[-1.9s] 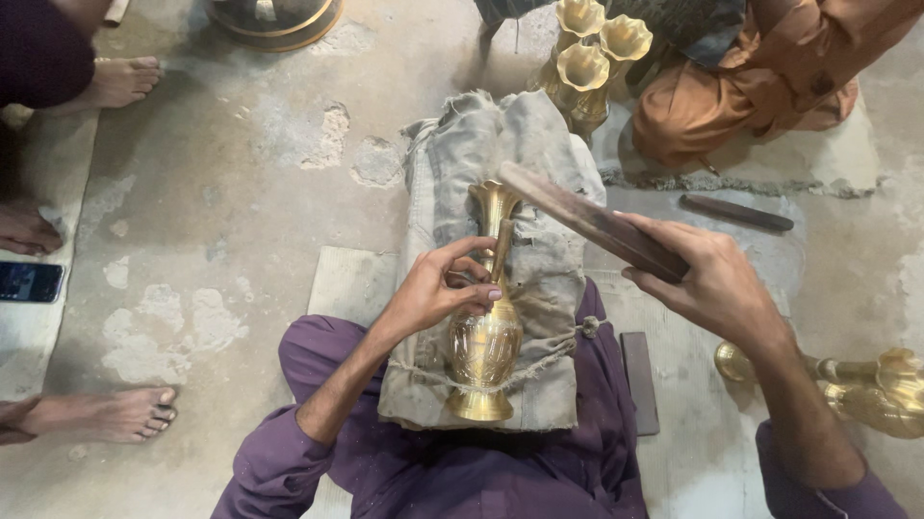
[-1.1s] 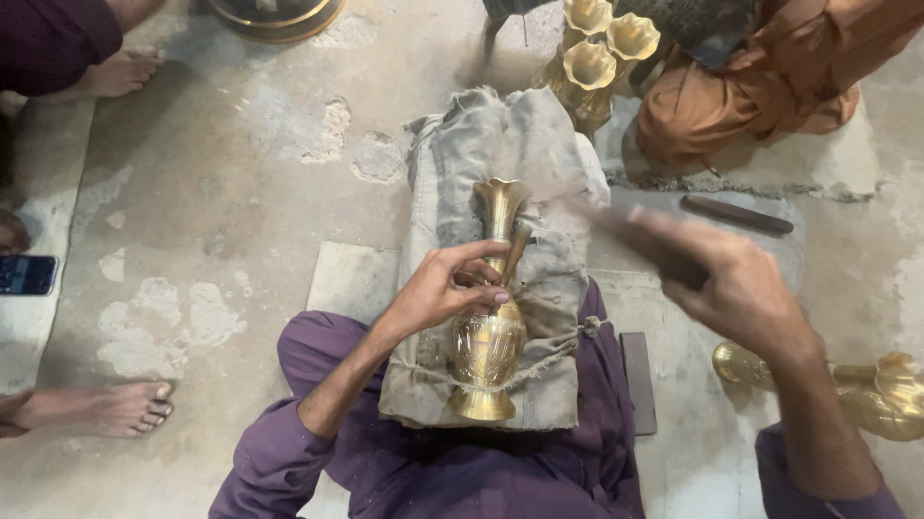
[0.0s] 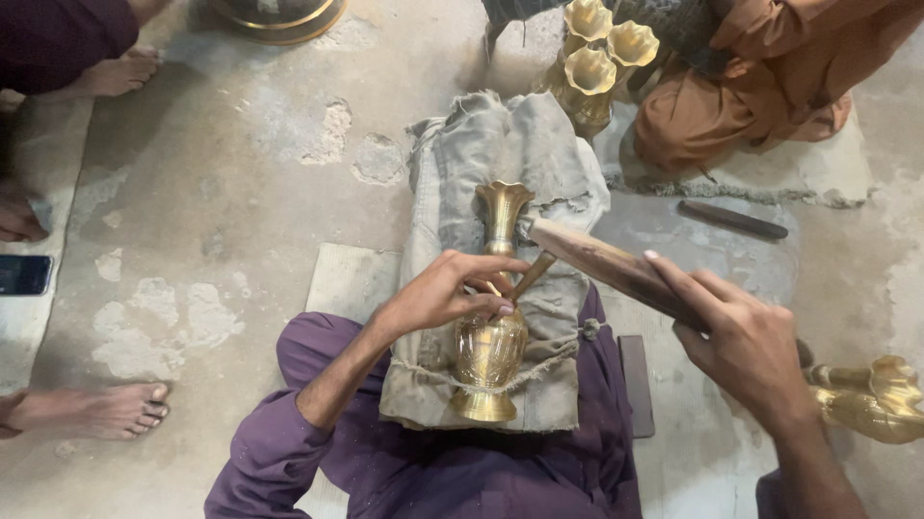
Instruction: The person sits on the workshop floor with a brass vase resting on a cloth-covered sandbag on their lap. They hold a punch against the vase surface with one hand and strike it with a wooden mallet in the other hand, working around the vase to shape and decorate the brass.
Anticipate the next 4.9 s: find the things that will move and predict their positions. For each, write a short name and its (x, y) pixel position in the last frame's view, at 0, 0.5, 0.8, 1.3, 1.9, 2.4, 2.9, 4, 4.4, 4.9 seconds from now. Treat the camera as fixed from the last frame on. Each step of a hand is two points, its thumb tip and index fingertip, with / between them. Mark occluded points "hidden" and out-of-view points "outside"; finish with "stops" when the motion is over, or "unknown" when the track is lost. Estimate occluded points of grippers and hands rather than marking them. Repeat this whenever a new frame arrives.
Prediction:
long wooden mallet stick: (661, 291) (669, 331) (660, 318) (651, 339) (659, 270) (625, 206) (605, 183) (631, 183) (649, 201) (667, 228)
small metal punch: (525, 281) (526, 309) (524, 279) (525, 282) (517, 272) (478, 257) (461, 259) (487, 254) (502, 260) (514, 269)
left hand: (507, 309)/(530, 261) (505, 323)/(543, 294) (505, 306)/(532, 269) (505, 309)/(532, 265) (502, 300)/(519, 251) (486, 287)/(475, 245) (478, 287)/(455, 251) (491, 289)/(484, 240) (497, 296)/(500, 244) (502, 300)/(515, 251)
right hand: (671, 320)/(668, 249) (685, 339)/(692, 310) (669, 350)/(669, 294) (648, 352)/(627, 300) (657, 295)/(650, 229) (623, 220)/(582, 171) (615, 190)/(546, 163) (637, 212)/(600, 151) (653, 251)/(643, 183) (668, 277)/(658, 212)

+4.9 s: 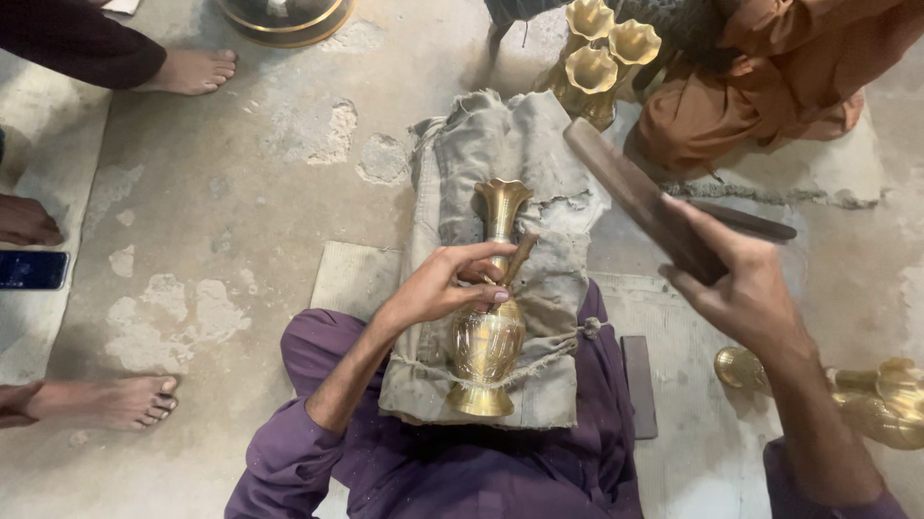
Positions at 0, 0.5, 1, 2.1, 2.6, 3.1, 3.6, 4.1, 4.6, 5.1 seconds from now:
long wooden mallet stick: (667, 226) (640, 278) (641, 202) (562, 157) (609, 180) (604, 170) (620, 180) (669, 228) (665, 316) (636, 349)
small metal punch: (514, 267) (485, 253) (483, 256) (462, 266) (466, 264) (467, 265) (501, 262) (524, 272) (539, 294) (540, 287)
left hand: (502, 297)/(516, 250) (492, 284)/(484, 242) (489, 287)/(478, 239) (485, 293)/(460, 264) (487, 291)/(459, 252) (489, 294)/(463, 254) (506, 295)/(495, 245) (516, 303)/(528, 252) (516, 313)/(550, 272) (516, 310)/(552, 273)
right hand: (668, 276)/(658, 210) (653, 290)/(603, 250) (643, 215)/(596, 162) (600, 177)/(530, 141) (631, 194)/(554, 159) (622, 183)/(543, 150) (638, 225)/(600, 167) (657, 286)/(663, 222) (654, 341)/(677, 293) (630, 361)/(629, 315)

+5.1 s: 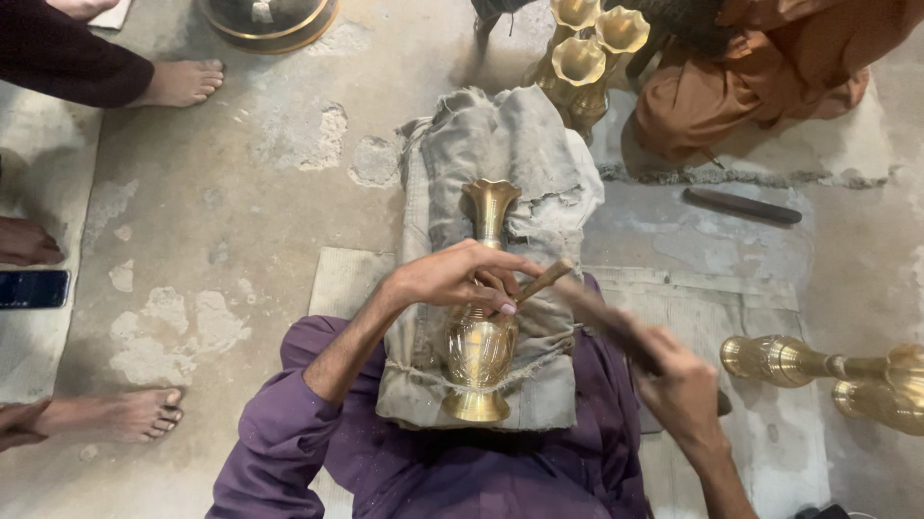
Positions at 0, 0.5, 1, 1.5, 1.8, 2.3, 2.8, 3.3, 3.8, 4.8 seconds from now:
long wooden mallet stick: (638, 343) (652, 311) (651, 263) (640, 220) (627, 181) (599, 164) (604, 202) (609, 305) (610, 228) (621, 193)
small metal punch: (536, 285) (539, 295) (523, 272) (487, 255) (483, 254) (479, 255) (455, 251) (475, 255) (492, 255) (480, 255)
left hand: (512, 310)/(547, 271) (513, 313)/(548, 278) (510, 300)/(527, 252) (496, 290)/(490, 242) (491, 286)/(481, 241) (491, 287)/(477, 245) (476, 280)/(455, 240) (480, 287)/(466, 238) (489, 292)/(488, 239) (487, 290)/(475, 244)
right hand: (632, 356)/(629, 309) (651, 335)/(670, 292) (642, 296)/(646, 237) (649, 254)/(622, 189) (628, 223)/(605, 154) (612, 188)/(562, 152) (612, 236)/(587, 181) (555, 365)/(562, 346) (615, 272)/(618, 207) (636, 214)/(583, 171)

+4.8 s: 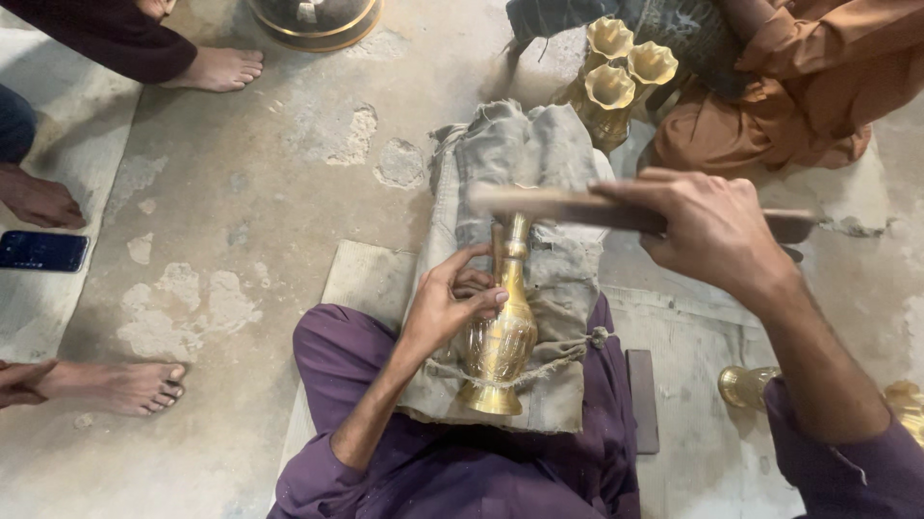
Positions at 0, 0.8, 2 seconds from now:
long wooden mallet stick: (641, 212) (609, 187) (642, 232)
right hand: (654, 234)/(606, 188) (634, 212)/(578, 167) (649, 244)/(602, 190)

